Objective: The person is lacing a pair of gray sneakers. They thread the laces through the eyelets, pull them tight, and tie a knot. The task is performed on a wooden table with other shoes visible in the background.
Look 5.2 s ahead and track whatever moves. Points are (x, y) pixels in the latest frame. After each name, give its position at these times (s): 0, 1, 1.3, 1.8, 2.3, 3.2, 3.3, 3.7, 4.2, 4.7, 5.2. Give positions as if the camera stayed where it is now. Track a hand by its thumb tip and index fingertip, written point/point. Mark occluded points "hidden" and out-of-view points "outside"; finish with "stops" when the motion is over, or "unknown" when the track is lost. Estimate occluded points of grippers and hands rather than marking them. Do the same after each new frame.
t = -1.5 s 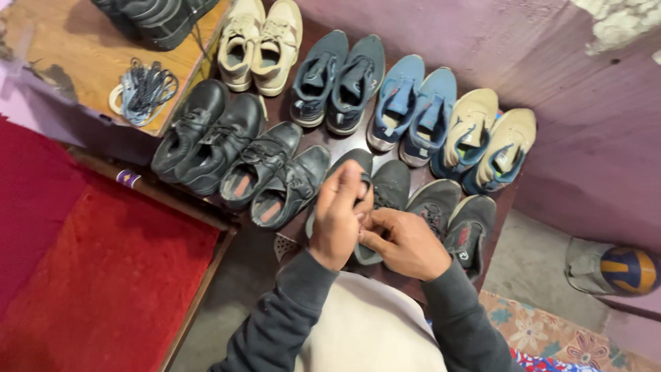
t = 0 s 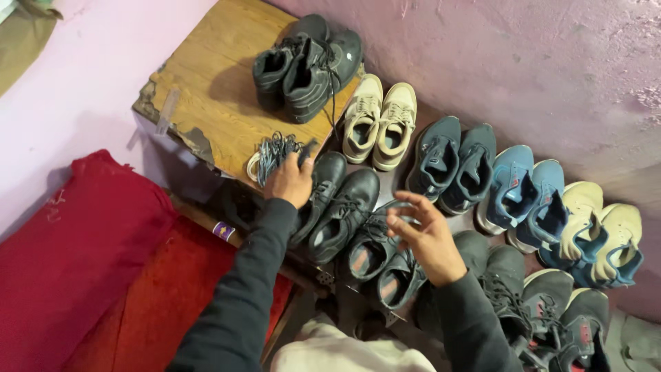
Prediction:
coiled black shoelace: (306, 153) (291, 169) stops
gray sneaker with red insole: (541, 313) (541, 313) (541, 313) (543, 308) (579, 330) (500, 310) (495, 314) (497, 312) (526, 330) (513, 326) (499, 315)
black sneaker lace: (543, 322) (543, 322) (543, 322) (546, 311) (584, 325) (503, 317) (496, 319) (519, 329) (525, 328) (525, 328) (509, 317)
left hand: (311, 160)/(301, 163) (525, 275)/(526, 243) (578, 316)/(579, 280) (632, 355)/(629, 321) (606, 351)/(598, 327) (466, 342)/(467, 327) (466, 340)/(469, 322) (450, 300)/(453, 280) (506, 352)/(504, 308) (469, 289)/(457, 278) (484, 335)/(474, 310)
right hand: (392, 220)/(396, 197) (505, 275)/(515, 256) (587, 309)/(592, 297) (547, 329)/(562, 318) (601, 341)/(604, 328) (507, 354)/(535, 333) (498, 358)/(535, 333) (511, 370)/(532, 339) outside/(580, 347) (550, 359)/(567, 343) (516, 349)/(528, 336)

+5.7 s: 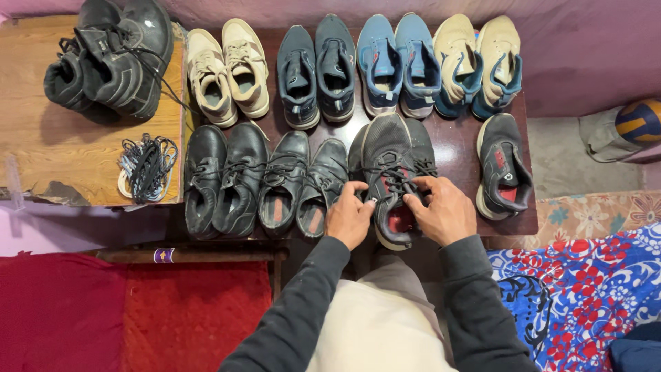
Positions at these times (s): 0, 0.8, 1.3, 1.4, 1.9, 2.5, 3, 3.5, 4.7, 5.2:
gray sneaker with red insole: (390, 180) (390, 174) (398, 181) (401, 181) (398, 165) (399, 167) stops
black sneaker lace: (390, 178) (393, 177) (400, 175) (404, 176) (402, 164) (404, 165) (405, 165) (407, 169) stops
left hand: (369, 202)/(361, 188) (403, 208)/(388, 194) (389, 199)/(383, 201) (395, 199)/(386, 201) (402, 190)/(393, 191) (402, 189)/(395, 194) (401, 191)/(395, 195) (388, 186)/(383, 189) (387, 192)/(383, 193) (395, 193)/(390, 194)
right hand: (407, 197)/(416, 183) (409, 194)/(417, 182) (427, 184)/(431, 170) (427, 185)/(429, 172) (412, 190)/(411, 181) (411, 186)/(415, 180) (410, 188)/(412, 182) (425, 177)/(430, 175) (434, 172)/(427, 166) (428, 180)/(420, 161)

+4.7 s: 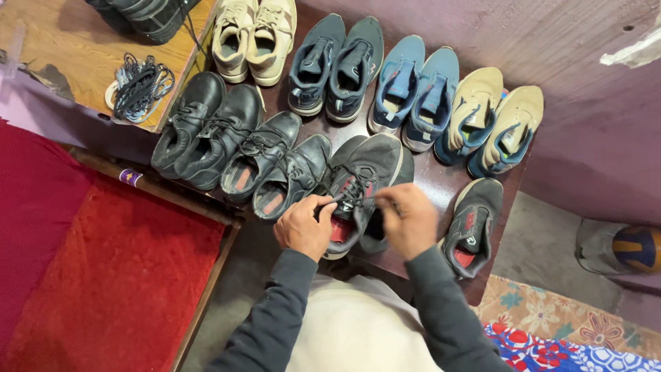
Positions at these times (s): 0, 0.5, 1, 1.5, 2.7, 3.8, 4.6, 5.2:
gray sneaker with red insole: (358, 190) (360, 191) (360, 187) (360, 191) (359, 184) (360, 176) (359, 178) (355, 179)
black sneaker lace: (358, 189) (358, 193) (357, 185) (366, 192) (357, 187) (357, 178) (358, 174) (354, 179)
left hand: (334, 204)/(330, 203) (340, 208)/(335, 207) (338, 205)/(331, 206) (340, 205)/(335, 204) (337, 201)/(336, 190) (343, 211)/(358, 194) (354, 207)/(359, 191) (342, 200)/(343, 191)
right hand: (387, 205)/(382, 196) (376, 210)/(375, 188) (353, 208)/(361, 205) (431, 191)/(441, 190) (381, 201)/(384, 198) (381, 212)/(381, 224) (374, 198)/(381, 199) (365, 201)/(369, 199)

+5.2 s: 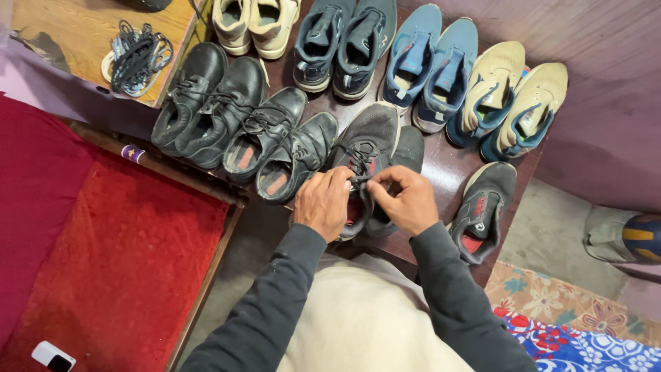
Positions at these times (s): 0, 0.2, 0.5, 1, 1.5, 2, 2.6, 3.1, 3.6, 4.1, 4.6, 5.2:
gray sneaker with red insole: (362, 163) (361, 163) (363, 164) (357, 165) (357, 163) (358, 164) (349, 173) (345, 170) (340, 172) (341, 165) (345, 172) (339, 161)
black sneaker lace: (360, 163) (360, 162) (364, 163) (362, 165) (360, 163) (358, 165) (351, 171) (347, 158) (342, 165) (343, 156) (342, 165) (339, 152)
left hand: (347, 185)/(348, 176) (346, 192)/(343, 180) (349, 193)/(351, 173) (341, 184)/(345, 167) (345, 185)/(339, 178) (343, 188)/(336, 183) (349, 185)/(348, 179) (349, 184)/(345, 179) (337, 168)/(330, 157) (351, 186)/(350, 180) (299, 149)/(298, 148) (346, 185)/(347, 171)
right hand: (371, 187)/(375, 184) (362, 191)/(361, 180) (367, 193)/(370, 187) (556, 136)/(534, 144) (418, 165)/(455, 140) (361, 188)/(388, 164) (370, 192)/(385, 178) (355, 191)/(369, 182) (365, 186)/(375, 175) (358, 189)/(378, 169) (371, 199)/(382, 188) (356, 193)/(366, 183)

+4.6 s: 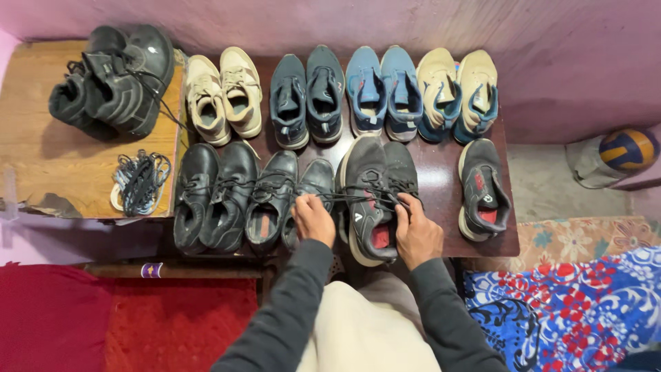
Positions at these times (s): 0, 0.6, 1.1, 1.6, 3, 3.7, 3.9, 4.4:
black sneaker lace: (362, 192) (360, 181) (358, 188) (355, 189) (357, 184) (359, 189) (360, 189) (360, 179)
left hand: (319, 195)/(316, 196) (376, 206)/(371, 195) (344, 186)/(341, 189) (301, 191)/(295, 187) (362, 214)/(357, 191) (350, 204)/(353, 203) (353, 205)/(346, 205) (375, 208)/(376, 202)
right hand: (401, 208)/(404, 196) (387, 209)/(390, 198) (386, 209)/(389, 198) (387, 209)/(390, 197) (381, 212)/(393, 190) (387, 209)/(390, 209) (385, 211)/(389, 209) (382, 213)/(387, 205)

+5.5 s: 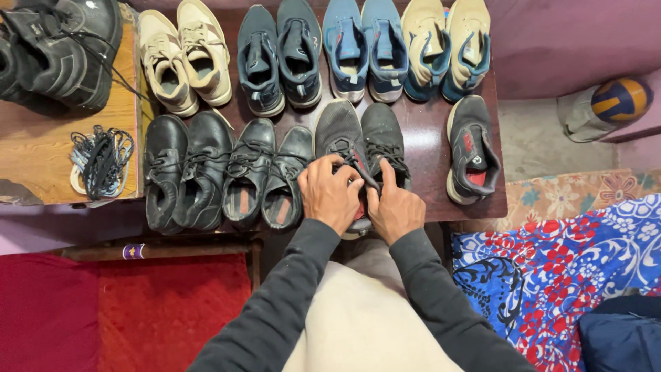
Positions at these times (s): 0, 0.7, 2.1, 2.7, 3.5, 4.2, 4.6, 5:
gray sneaker with red insole: (345, 163) (346, 168) (351, 169) (352, 163) (357, 167) (352, 162) stops
black sneaker lace: (343, 152) (344, 159) (350, 162) (353, 158) (359, 160) (350, 157) stops
left hand: (361, 183)/(354, 178) (326, 171)/(302, 153) (338, 179)/(330, 181) (347, 180)/(338, 182) (347, 183)/(338, 185) (340, 186)/(332, 188) (350, 183)/(342, 187) (351, 184)/(343, 187)
right hand: (370, 188)/(382, 160) (371, 184)/(382, 172) (376, 190)/(383, 184) (357, 179)/(354, 167) (379, 168)/(384, 155) (414, 136)/(419, 139) (402, 150)/(410, 136) (361, 178)/(365, 171)

